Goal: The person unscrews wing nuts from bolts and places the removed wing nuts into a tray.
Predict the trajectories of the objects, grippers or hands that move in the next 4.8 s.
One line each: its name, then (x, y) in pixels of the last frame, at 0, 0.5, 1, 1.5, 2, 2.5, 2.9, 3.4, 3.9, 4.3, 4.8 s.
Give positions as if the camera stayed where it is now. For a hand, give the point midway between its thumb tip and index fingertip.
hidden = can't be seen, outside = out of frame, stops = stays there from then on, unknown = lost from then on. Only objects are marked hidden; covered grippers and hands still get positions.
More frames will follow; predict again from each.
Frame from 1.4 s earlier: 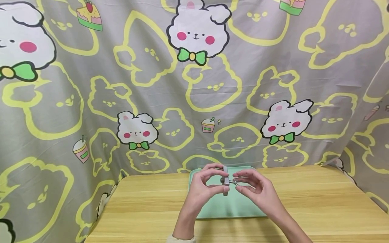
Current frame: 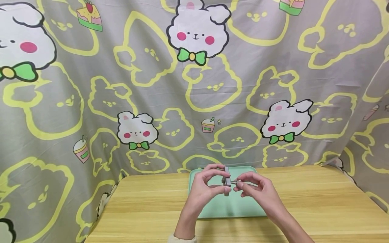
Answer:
right hand: (239, 183) (238, 187) (238, 191) (238, 182) (237, 183) (238, 184) (238, 185) (237, 188) (237, 190) (239, 179) (238, 182)

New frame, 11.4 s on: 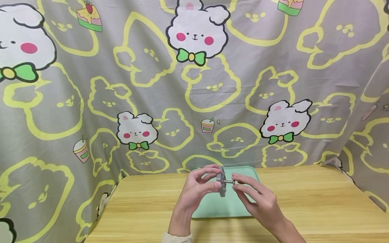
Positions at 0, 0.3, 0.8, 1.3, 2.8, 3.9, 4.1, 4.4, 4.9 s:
left hand: (221, 180) (222, 180) (225, 182) (229, 186) (223, 181) (219, 179) (220, 180) (222, 181) (223, 182)
right hand: (235, 191) (235, 189) (241, 176) (237, 182) (234, 190) (232, 190) (233, 188) (236, 186) (239, 183)

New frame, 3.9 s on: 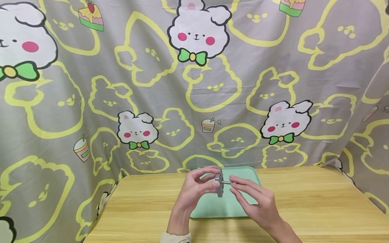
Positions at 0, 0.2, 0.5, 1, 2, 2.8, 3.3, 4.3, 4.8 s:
left hand: (219, 179) (220, 180) (222, 182) (224, 182) (226, 184) (224, 182) (220, 180) (221, 182) (224, 184)
right hand: (232, 191) (233, 188) (236, 186) (239, 184) (235, 183) (235, 186) (234, 191) (234, 187) (235, 183)

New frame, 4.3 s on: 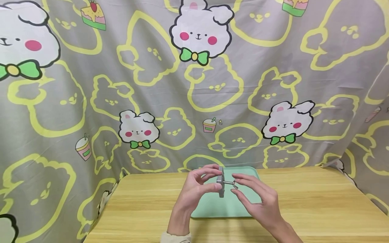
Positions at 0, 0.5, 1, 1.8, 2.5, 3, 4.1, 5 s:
gray plate with bolt: (221, 182) (222, 182) (224, 183) (222, 191) (223, 223) (222, 232) (234, 232) hidden
metal wing nut: (235, 184) (235, 185) (236, 187) (242, 188) (234, 197) (228, 191) stops
left hand: (222, 181) (225, 183) (227, 185) (226, 188) (227, 222) (226, 231) (238, 232) unknown
right hand: (235, 187) (236, 183) (236, 186) (240, 189) (231, 200) (227, 193) (237, 198) unknown

